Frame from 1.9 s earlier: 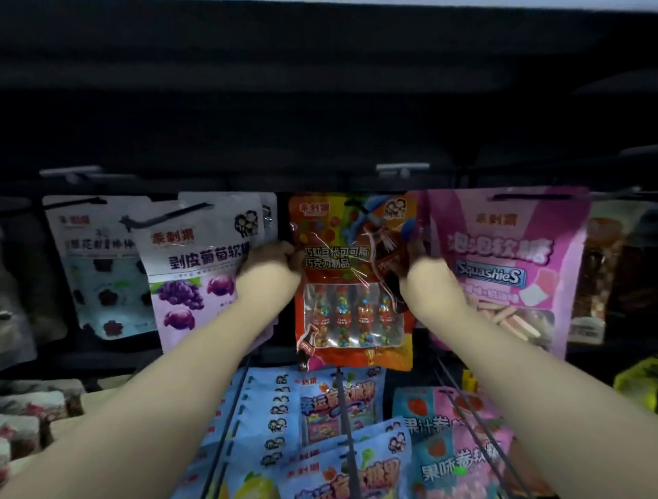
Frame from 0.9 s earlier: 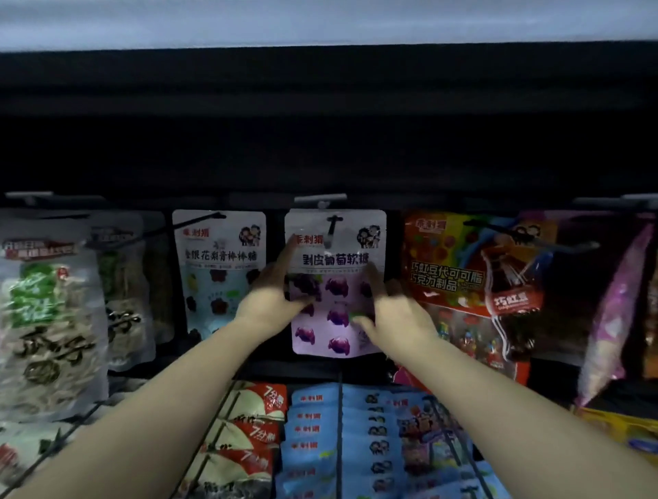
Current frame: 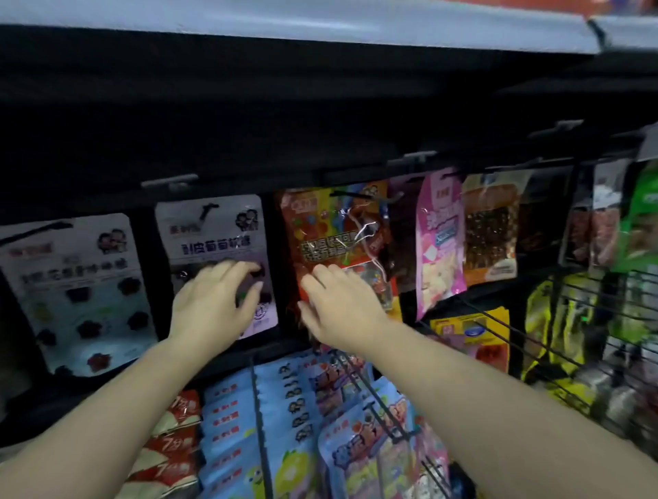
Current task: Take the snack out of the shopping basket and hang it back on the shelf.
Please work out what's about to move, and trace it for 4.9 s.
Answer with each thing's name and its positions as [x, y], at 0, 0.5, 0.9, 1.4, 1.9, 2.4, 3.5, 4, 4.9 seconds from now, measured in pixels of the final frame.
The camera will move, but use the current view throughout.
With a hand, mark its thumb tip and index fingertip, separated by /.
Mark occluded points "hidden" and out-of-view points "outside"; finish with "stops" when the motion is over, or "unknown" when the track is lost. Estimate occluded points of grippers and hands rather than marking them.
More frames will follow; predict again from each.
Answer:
pink Squashies candy bag: [439, 244] [439, 244] [419, 234] [405, 237] [424, 230] stops
white pork jerky bag: [594, 214] [594, 214] [594, 214] [594, 214] [594, 214] [591, 210] [524, 216] [551, 207] [542, 210]
green fish skin snack bag: [640, 221] [640, 221] [640, 221] [640, 221] [640, 221] [640, 221] [640, 221] [640, 221] [626, 207]
left hand: [258, 284]/[252, 274] [435, 241]/[398, 211] [387, 223]/[374, 217] [379, 228]/[368, 236] [455, 262]/[438, 265] [606, 230]/[576, 220] [542, 212]/[521, 204] [611, 212]/[596, 202] [611, 196]/[574, 189]
right hand: [305, 305]/[313, 294] [459, 244]/[478, 215] [449, 240]/[449, 234] [452, 250]/[441, 237] [513, 265]/[509, 259] [633, 220]/[632, 208] [571, 212]/[569, 179] [617, 220]/[606, 214] [646, 203]/[643, 179]

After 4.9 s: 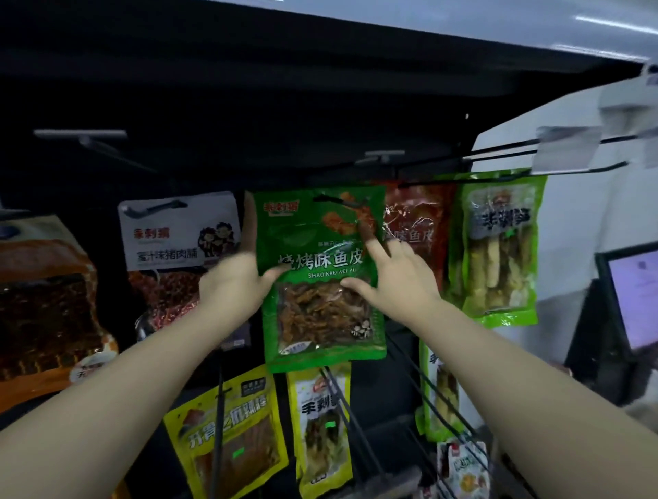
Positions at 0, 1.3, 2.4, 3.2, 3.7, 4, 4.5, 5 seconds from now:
green fish skin snack bag: [322, 278] [319, 274] outside hidden hidden hidden hidden hidden
left hand: [287, 261]/[249, 243] [232, 352]/[220, 328] outside outside outside outside outside outside
right hand: [342, 276]/[367, 233] [308, 329]/[323, 320] outside outside outside outside outside outside

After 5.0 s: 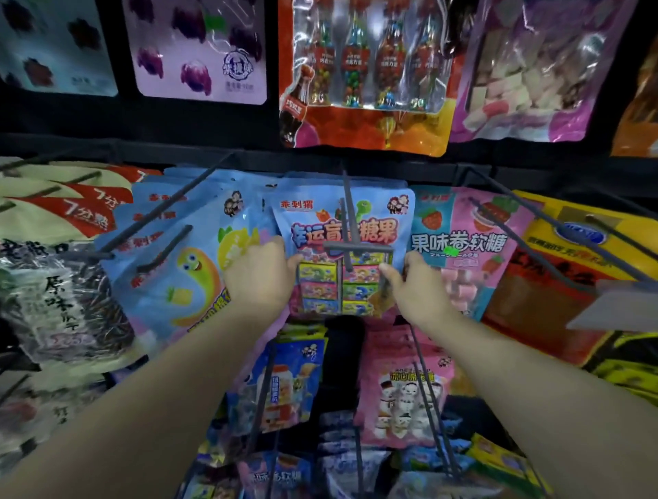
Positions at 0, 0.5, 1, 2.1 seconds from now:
blue lucky box candy bag: [342, 252] [344, 270] [336, 253] [336, 253]
blue sour marshmallow bag with fruit cartoons: [195, 283] [195, 283] [194, 307] [211, 286]
left hand: [299, 250]/[276, 257] [293, 277]/[281, 286] [137, 300]/[119, 308] [154, 280]/[147, 299]
right hand: [382, 261]/[398, 270] [384, 271]/[404, 266] [262, 301]/[292, 275] [244, 306]/[285, 306]

